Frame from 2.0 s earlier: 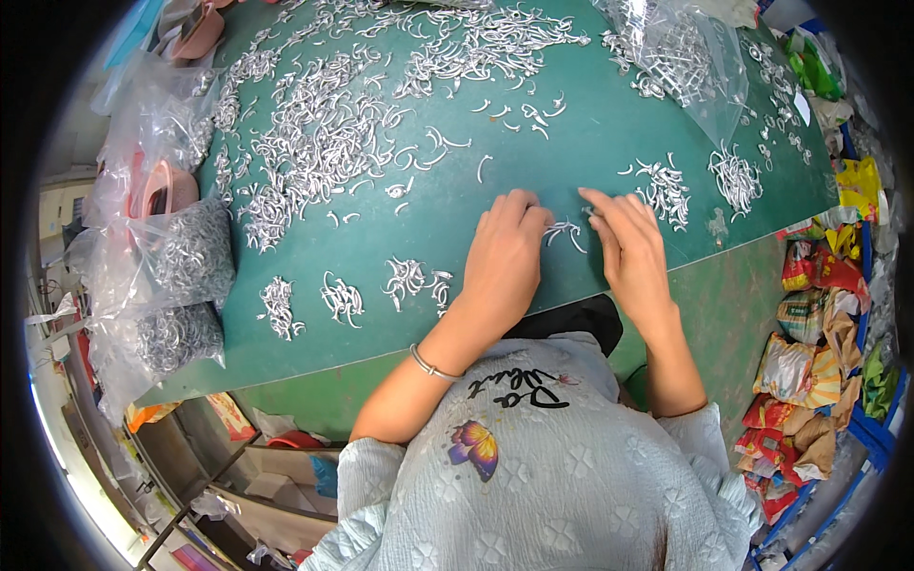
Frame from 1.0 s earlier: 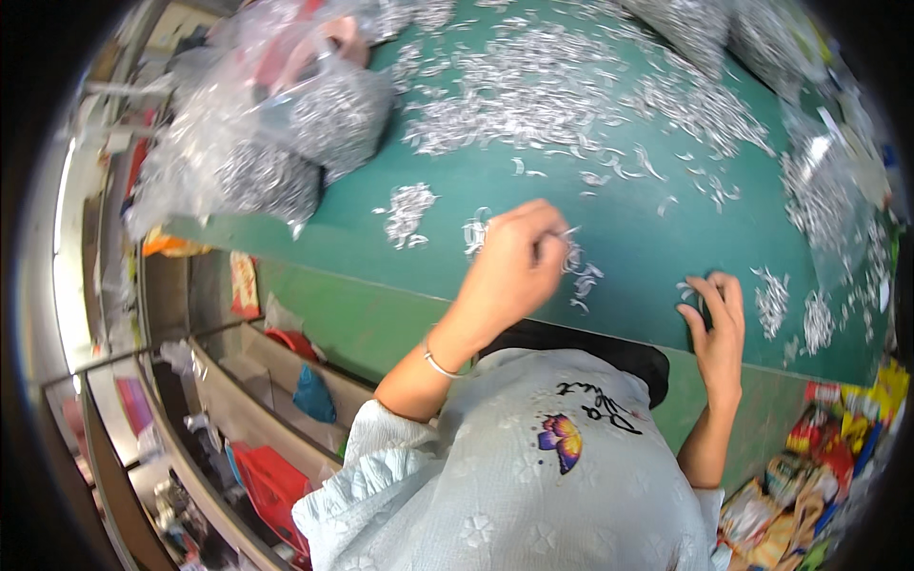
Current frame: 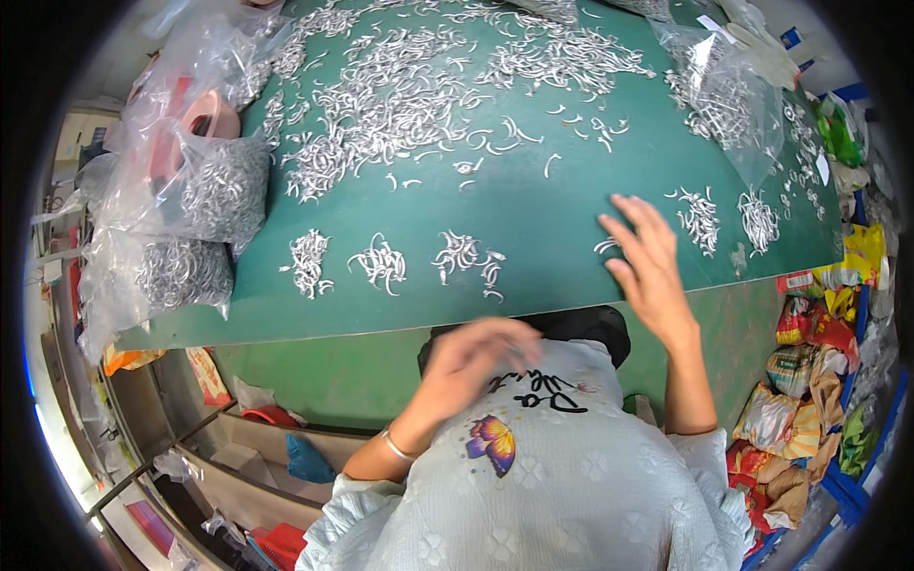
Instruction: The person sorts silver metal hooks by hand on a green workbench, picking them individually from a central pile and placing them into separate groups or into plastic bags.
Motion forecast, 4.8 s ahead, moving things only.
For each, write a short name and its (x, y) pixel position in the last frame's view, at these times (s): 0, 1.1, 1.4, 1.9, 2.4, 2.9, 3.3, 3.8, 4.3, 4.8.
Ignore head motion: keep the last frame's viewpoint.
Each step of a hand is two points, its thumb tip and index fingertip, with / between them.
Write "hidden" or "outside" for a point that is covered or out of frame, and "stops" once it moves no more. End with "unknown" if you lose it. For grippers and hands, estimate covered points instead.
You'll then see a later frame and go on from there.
small bunch of silver hooks: (758, 223) (761, 231) (752, 227) (755, 226) (740, 224) (731, 253) (726, 272) (726, 270) (723, 269) (729, 257)
single silver hook: hidden hidden hidden hidden hidden hidden hidden hidden (743, 263) (686, 263)
left hand: (494, 334)/(520, 324) (761, 188)/(758, 189) (747, 220)/(751, 191) (758, 242)/(761, 197) (714, 307)/(721, 313) (709, 250)/(731, 252) (720, 252)/(741, 253) (717, 252)/(742, 252) (714, 256)/(737, 257) (710, 257)/(734, 262)
right hand: (614, 261)/(610, 222) (782, 230)/(786, 211) (761, 232)/(763, 214) (788, 217)/(794, 207) (715, 240)/(727, 187) (705, 269)/(714, 238) (709, 284)/(723, 258) (769, 257)/(760, 229) (738, 277)/(748, 270) (698, 268)/(702, 263)

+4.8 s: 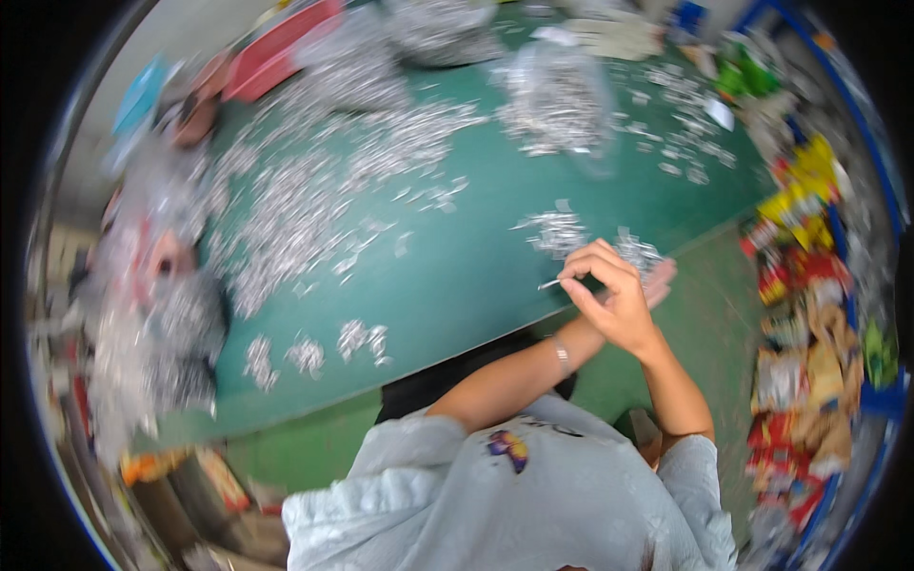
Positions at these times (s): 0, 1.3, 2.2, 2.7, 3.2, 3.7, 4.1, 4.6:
small bunch of silver hooks: (637, 253) (633, 267) (632, 260) (644, 257) (636, 263) (622, 295) (630, 316) (556, 278)
single silver hook: hidden hidden (635, 308) (303, 352) hidden hidden hidden hidden
left hand: (621, 261)/(649, 255) (625, 262)/(658, 256) (626, 270)/(659, 263) (633, 271)/(664, 265) (626, 256)/(654, 251) (617, 263)/(650, 256) (628, 281)/(652, 279) (506, 217)/(565, 189)
right hand: (567, 282)/(569, 276) (706, 284)/(699, 272) (641, 317)/(648, 314) (320, 337)/(329, 328) (685, 230)/(661, 214) (609, 299)/(608, 285) (663, 320)/(682, 298) (631, 262)/(598, 211)

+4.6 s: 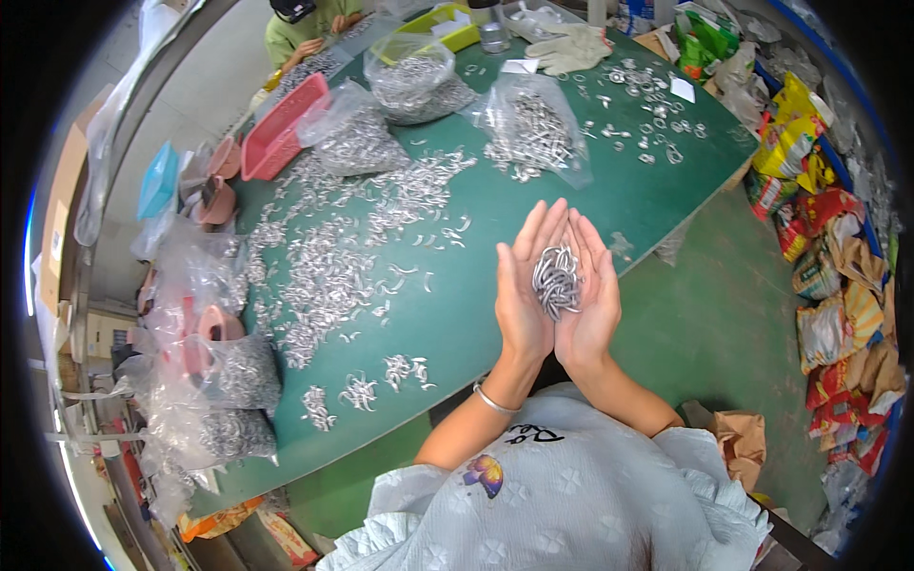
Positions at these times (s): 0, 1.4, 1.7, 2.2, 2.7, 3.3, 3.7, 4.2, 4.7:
small bunch of silver hooks: (556, 280) (494, 234) (448, 142) hidden hidden hidden hidden hidden hidden
small bunch of silver hooks: (560, 245) (560, 245) (560, 245) (560, 245) (560, 245) (558, 250) (548, 252) (560, 293) (571, 335)
left hand: (499, 239)/(544, 203) (483, 198)/(497, 186) (434, 121)/(441, 114) (399, 42)/(406, 55) (446, 195)/(475, 195) (546, 365)/(568, 362) (571, 325)/(602, 327) (564, 293)/(605, 276) (577, 304)/(614, 294)
right hand: (616, 248)/(579, 214) (455, 191)/(444, 169) (619, 157)/(617, 141) (640, 174)/(644, 162) (627, 198)/(621, 188) (574, 243)/(561, 217) (559, 255)/(539, 233) (567, 323)/(540, 290) (583, 354)/(575, 342)

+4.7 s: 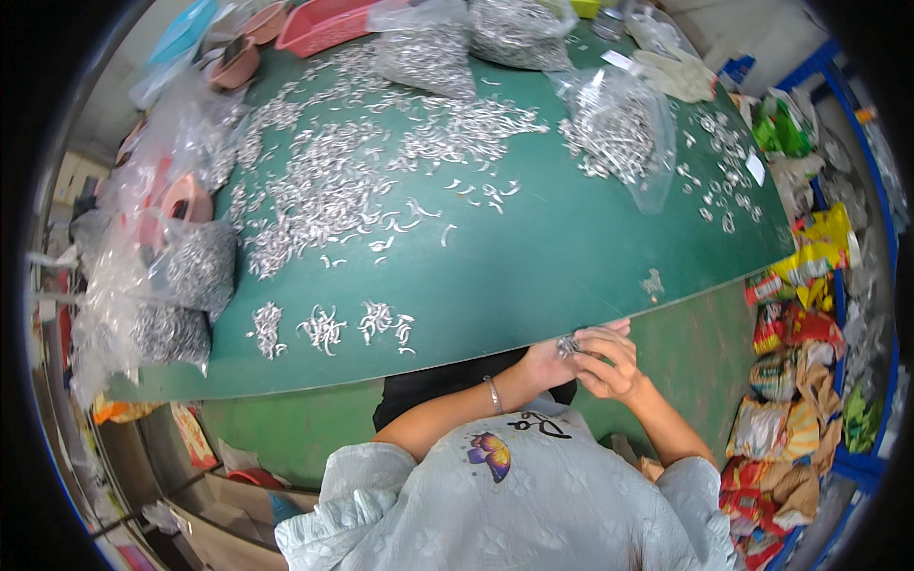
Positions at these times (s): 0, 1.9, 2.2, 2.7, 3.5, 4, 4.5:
small bunch of silver hooks: (383, 323) (381, 317) hidden hidden (334, 387) (335, 385) (327, 394)
small bunch of silver hooks: (267, 330) (267, 330) (267, 330) (267, 330) (278, 316) (280, 342) (312, 394)
left hand: (579, 315)/(617, 320) (415, 360)/(460, 367) (397, 335)/(456, 331) (416, 338)/(443, 334) (314, 385)/(319, 379) (318, 359)/(350, 357) (314, 362)/(324, 356)
right hand: (572, 369)/(569, 355) (401, 317)/(372, 290) (422, 374)/(386, 352) (448, 402)/(413, 385) (279, 361)/(260, 311) (281, 364)/(265, 331) (323, 414)/(300, 399)

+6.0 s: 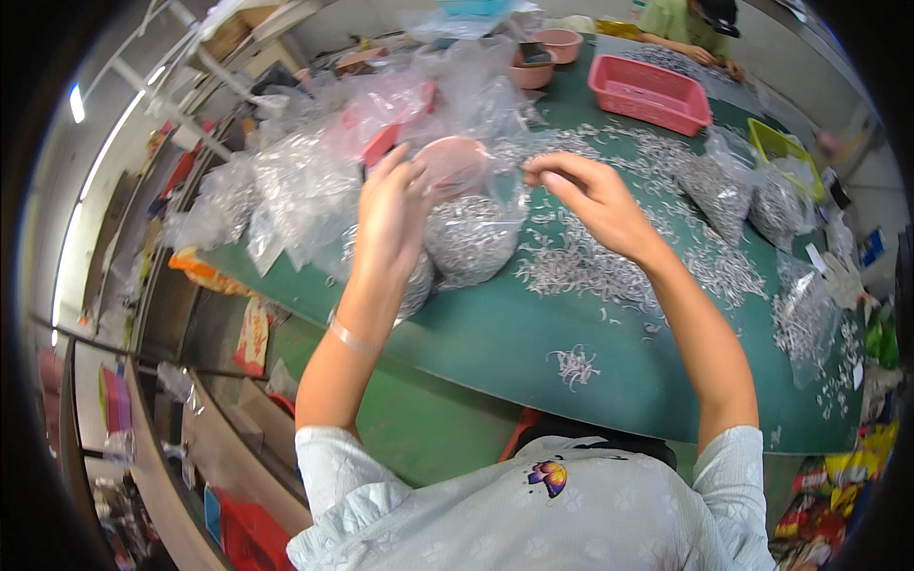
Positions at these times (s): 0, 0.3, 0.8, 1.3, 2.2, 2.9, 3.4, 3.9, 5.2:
large pile of silver hooks: (593, 260) (593, 260) (593, 260) (616, 239) (648, 272) (655, 272) (646, 269) (646, 269) (643, 262)
left hand: (418, 159)/(415, 144) (609, 252)/(607, 225) (580, 153)/(565, 137) (601, 169)/(593, 153) (628, 339)/(654, 295) (591, 387)/(601, 358) (544, 416)/(554, 420) (546, 407)/(565, 410) (571, 307)/(574, 276)
right hand: (544, 182)/(529, 172) (659, 219)/(662, 198) (638, 149)/(666, 146) (624, 184)/(624, 164) (658, 330)/(662, 299) (646, 325)/(650, 289) (564, 385)/(557, 347) (555, 461)/(538, 440) (579, 308)/(585, 273)

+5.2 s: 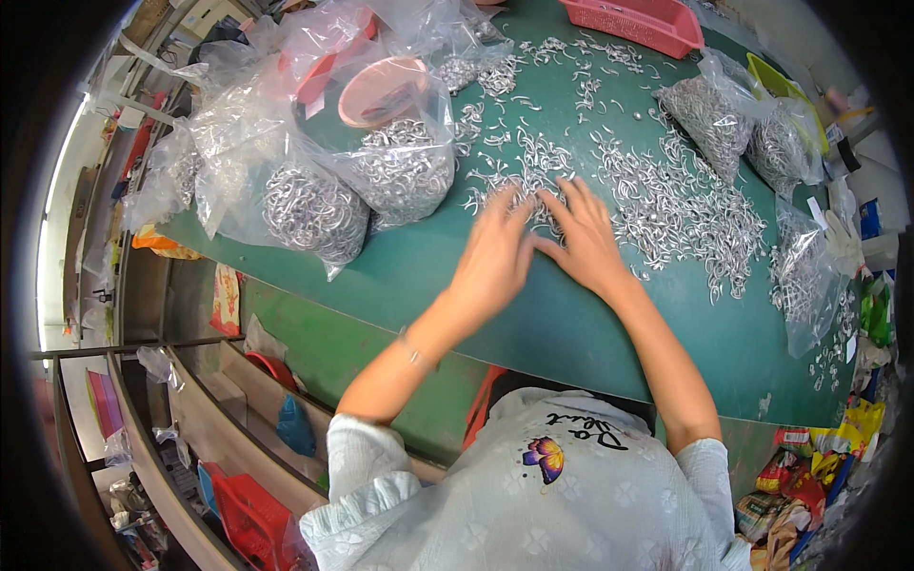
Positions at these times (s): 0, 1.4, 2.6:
large pile of silver hooks: (621, 193) (671, 221) (671, 221)
few silver hooks: hidden (500, 237) (548, 251)
single silver hook: hidden (657, 271) (698, 299)
left hand: (530, 246)/(533, 209) (496, 249)/(498, 228) (549, 259)/(551, 233)
right hand: (545, 244)/(549, 204) (656, 286)/(657, 273) (702, 303)/(702, 302)

